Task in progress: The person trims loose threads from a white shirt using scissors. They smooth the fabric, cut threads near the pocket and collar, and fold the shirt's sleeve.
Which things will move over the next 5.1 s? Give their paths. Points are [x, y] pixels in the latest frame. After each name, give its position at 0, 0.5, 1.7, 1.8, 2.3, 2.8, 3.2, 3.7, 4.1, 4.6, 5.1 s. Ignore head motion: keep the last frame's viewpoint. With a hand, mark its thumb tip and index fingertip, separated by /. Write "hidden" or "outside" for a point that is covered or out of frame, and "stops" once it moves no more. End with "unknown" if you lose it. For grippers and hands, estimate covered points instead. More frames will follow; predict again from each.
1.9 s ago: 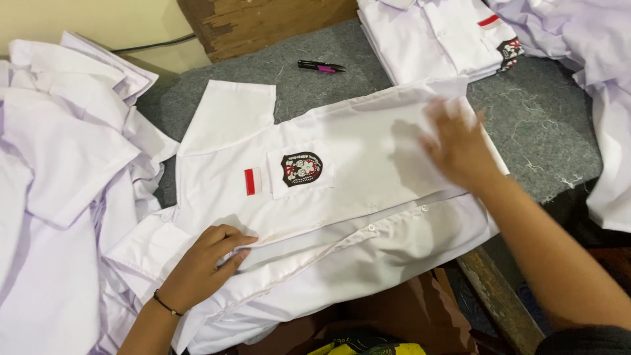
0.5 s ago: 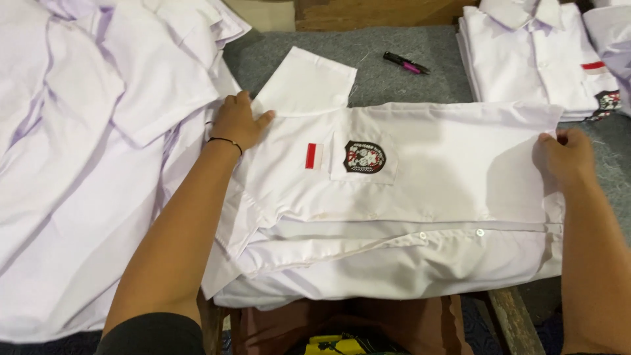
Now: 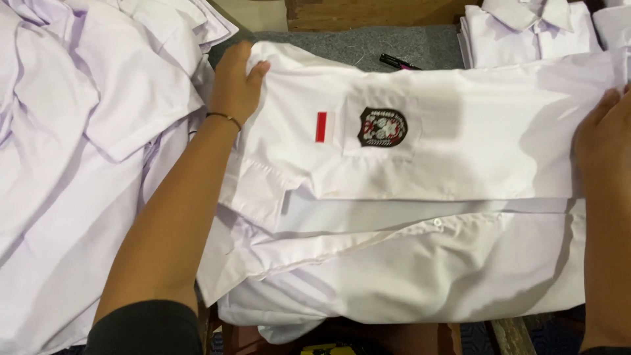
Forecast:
white shirt with pocket badge: [394, 182] [389, 186] [368, 198] [366, 199] [374, 194] stops
left hand: [262, 62]/[246, 68] [266, 152]/[268, 126] [193, 294]/[223, 272] [187, 320]/[223, 269] [227, 213]/[231, 193] [225, 210]/[230, 181] [224, 211]/[231, 194] [222, 203]/[216, 206] [216, 200]/[221, 202] [226, 204]/[230, 199] [217, 206]/[220, 205]

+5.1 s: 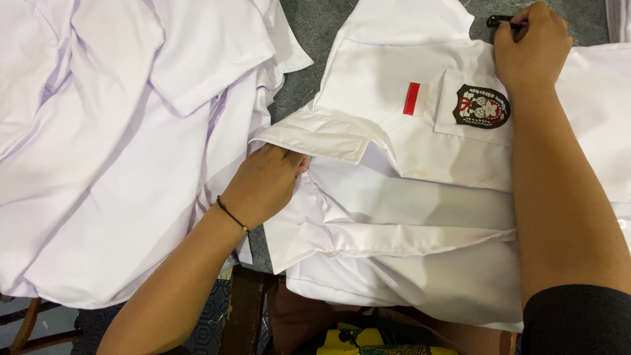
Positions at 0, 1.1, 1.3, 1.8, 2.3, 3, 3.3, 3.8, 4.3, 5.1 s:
left hand: [291, 172]/[296, 172] [248, 234]/[298, 222] [279, 251]/[315, 235] [328, 188]/[350, 177] [373, 158]/[367, 138] [358, 145]/[347, 130] [347, 160]/[331, 162] [351, 160]/[339, 150] [350, 163]/[340, 154] [348, 162]/[342, 148]
right hand: [510, 29]/[515, 28] [449, 88]/[431, 77] [380, 172]/[364, 146] [382, 128]/[384, 130] [384, 124]/[385, 125] [362, 153]/[363, 151] [365, 157]/[363, 150] [367, 158]/[360, 155] [360, 165]/[352, 158] [360, 160]/[360, 156]

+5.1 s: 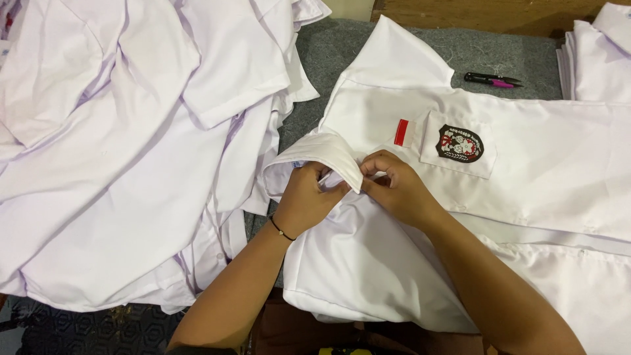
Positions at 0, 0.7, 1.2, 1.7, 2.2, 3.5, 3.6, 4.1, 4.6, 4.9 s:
left hand: [348, 181]/[343, 170] [345, 174]/[339, 168] [341, 172]/[336, 175] [327, 169]/[327, 154] [345, 185]/[357, 162] [337, 172]/[351, 174] [337, 170]/[351, 172] [344, 167]/[354, 170] [344, 163]/[353, 165] [353, 164]/[357, 168]
right hand: [358, 181]/[357, 178] [358, 181]/[358, 177] [355, 178]/[358, 178] [368, 174]/[369, 180] [364, 180]/[363, 188] [373, 169]/[365, 168] [372, 170]/[365, 168] [373, 168]/[367, 165] [373, 167]/[366, 167] [374, 172]/[374, 167]

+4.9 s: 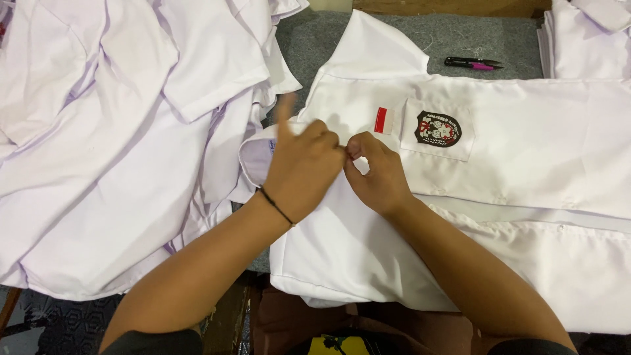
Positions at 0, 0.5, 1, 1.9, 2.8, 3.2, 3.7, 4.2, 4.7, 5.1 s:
white shirt with pocket badge: [431, 188] [434, 188] [435, 187] [432, 191] [443, 197] [443, 200] [434, 198] [435, 199] [443, 203] [438, 193]
left hand: [328, 150]/[333, 154] [328, 153]/[342, 137] [338, 147]/[363, 136] [305, 165]/[315, 169] [258, 170]/[259, 162] [260, 176]/[252, 149] [283, 260]/[275, 244] [273, 264]/[276, 258] [372, 206]/[375, 198] [370, 205]/[368, 208]
right hand: [350, 157]/[349, 152] [345, 163]/[351, 149] [344, 161]/[347, 164] [352, 168]/[348, 158] [544, 223]/[558, 228] [559, 224]/[591, 244] outside [629, 210]/outside [424, 189]/[412, 179] [387, 192]/[384, 183]

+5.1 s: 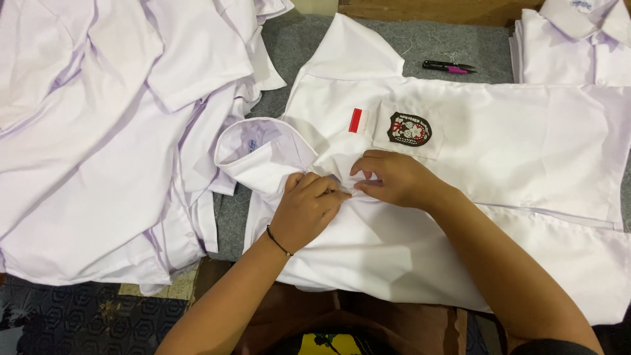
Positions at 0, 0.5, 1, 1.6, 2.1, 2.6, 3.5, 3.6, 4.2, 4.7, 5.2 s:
black and purple thread snips: [450, 68] [450, 68] [450, 68] [450, 68] [450, 68] [446, 66] [464, 88] [440, 120] [381, 173] stops
left hand: [343, 196]/[342, 199] [348, 190]/[348, 190] [349, 190]/[349, 194] [352, 188]/[351, 184] [357, 190]/[358, 191] [351, 182]/[352, 185] [344, 179]/[348, 182] [345, 178]/[347, 182] [350, 174]/[351, 177] stops
right hand: [361, 185]/[357, 176] [363, 174]/[364, 173] [364, 183]/[364, 182] [369, 175]/[371, 175] [442, 93]/[438, 90] [437, 58]/[437, 63] [468, 91]/[458, 83] [443, 113]/[429, 114] [374, 180]/[372, 167] stops

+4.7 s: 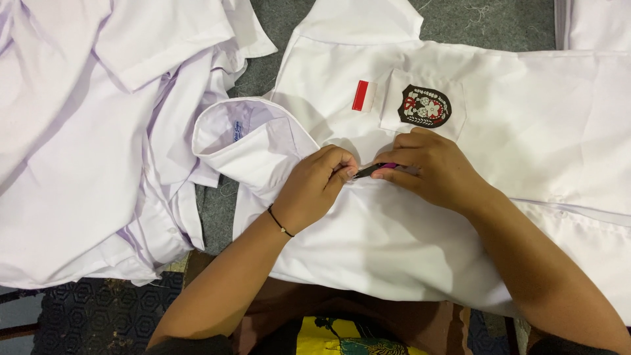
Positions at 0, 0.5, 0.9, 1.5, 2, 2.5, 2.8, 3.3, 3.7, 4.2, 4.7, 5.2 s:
black and purple thread snips: [385, 170] [385, 169] [442, 125] [471, 101] [491, 62] [482, 24] [486, 30] stops
left hand: [351, 166]/[352, 170] [352, 166]/[352, 170] [342, 160]/[347, 170] [263, 11]/[270, 17] [273, 70]/[282, 30] [326, 210]/[341, 195] [335, 208]/[347, 191] [346, 190]/[346, 184] [349, 183]/[350, 188] [346, 183]/[349, 190] [342, 180]/[350, 191] [350, 185]/[354, 183]
right hand: [376, 173]/[373, 159] [377, 172]/[375, 160] [420, 125]/[415, 117] [464, 96]/[453, 98] [483, 62]/[478, 51] [487, 27]/[492, 16] [384, 138]/[391, 138] [361, 179]/[357, 172] [366, 171]/[366, 169] [364, 164]/[365, 166] [363, 176]/[366, 180] [371, 164]/[369, 169]

